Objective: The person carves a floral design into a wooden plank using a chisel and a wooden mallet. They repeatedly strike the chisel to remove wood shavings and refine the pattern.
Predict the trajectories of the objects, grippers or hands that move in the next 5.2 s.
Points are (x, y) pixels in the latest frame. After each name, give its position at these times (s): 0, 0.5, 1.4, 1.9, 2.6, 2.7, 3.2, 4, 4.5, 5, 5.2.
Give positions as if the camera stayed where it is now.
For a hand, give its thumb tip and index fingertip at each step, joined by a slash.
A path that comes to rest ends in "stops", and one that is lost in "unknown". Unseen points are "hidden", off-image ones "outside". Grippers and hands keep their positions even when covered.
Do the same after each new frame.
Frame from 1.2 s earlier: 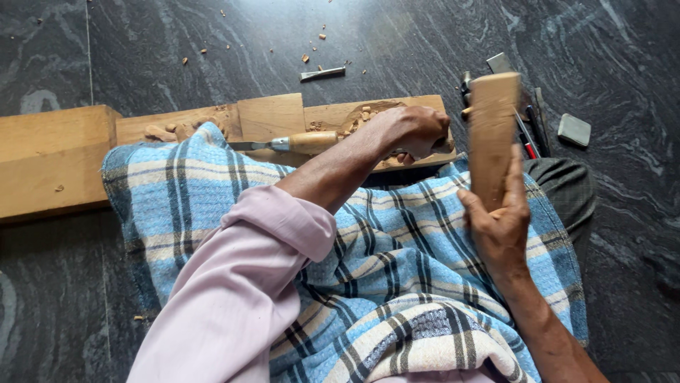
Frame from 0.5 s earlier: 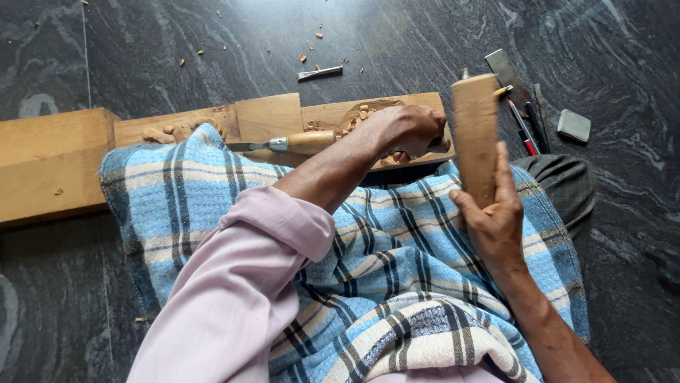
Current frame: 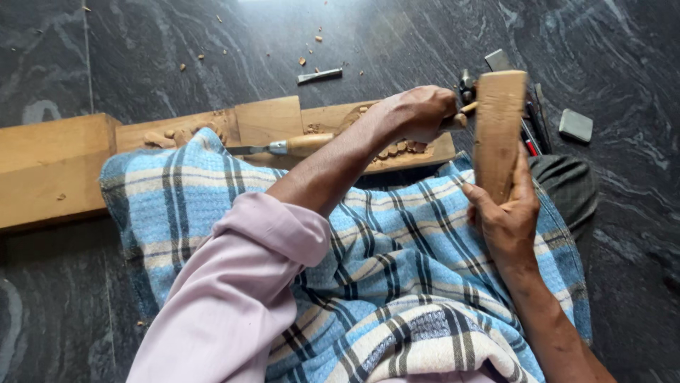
wooden block mallet: (497, 138) (496, 137) (479, 140) (478, 141) (493, 138) (483, 142) (493, 143) (505, 133) (497, 124) (496, 121) (487, 124)
carving chisel with brown wooden handle: (444, 124) (440, 128) (437, 138) (438, 136) (440, 138) (439, 140) (441, 137) (440, 130) stops
left hand: (446, 125)/(441, 129) (430, 132)/(430, 138) (425, 142)/(423, 146) (420, 145)/(422, 147) (424, 145)/(424, 146) (426, 144)/(425, 146) (442, 133)/(436, 136) (419, 143)/(428, 138) (423, 140)/(428, 139) (417, 140)/(424, 137) (419, 136)/(422, 140)
right hand: (468, 185)/(517, 138) (467, 184)/(514, 137) (457, 190)/(505, 141) (454, 189)/(501, 140) (468, 186)/(509, 138) (461, 189)/(507, 141) (467, 187)/(514, 139) (472, 181)/(521, 136) (477, 171)/(523, 120) (470, 169)/(520, 119) (468, 169)/(513, 115)

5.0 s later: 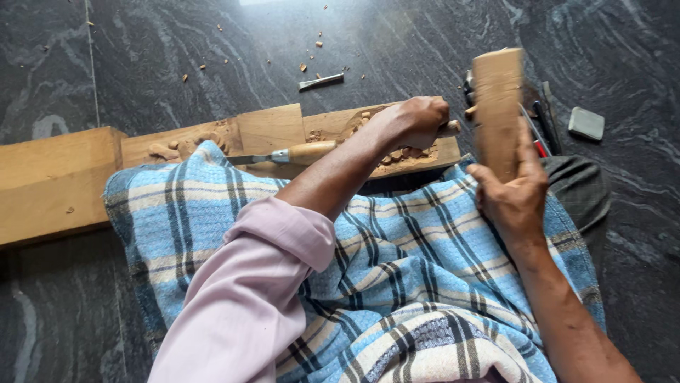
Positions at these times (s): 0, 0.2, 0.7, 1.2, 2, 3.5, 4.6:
wooden block mallet: (498, 120) (489, 123) (498, 119) (494, 120) (478, 128) (494, 139) (548, 101)
carving chisel with brown wooden handle: (441, 131) (440, 130) (440, 130) (440, 131) (432, 133) (421, 101) (414, 133)
left hand: (419, 141)/(426, 138) (421, 137)/(424, 141) (421, 138)/(425, 140) (426, 140)/(425, 140) (435, 141)/(426, 135) (422, 110)/(419, 112) (452, 118)/(453, 119)
right hand: (473, 169)/(523, 117) (470, 170)/(515, 114) (475, 168)/(521, 112) (470, 171)/(514, 117) (459, 174)/(503, 122) (475, 172)/(492, 136) (519, 121)/(534, 107)

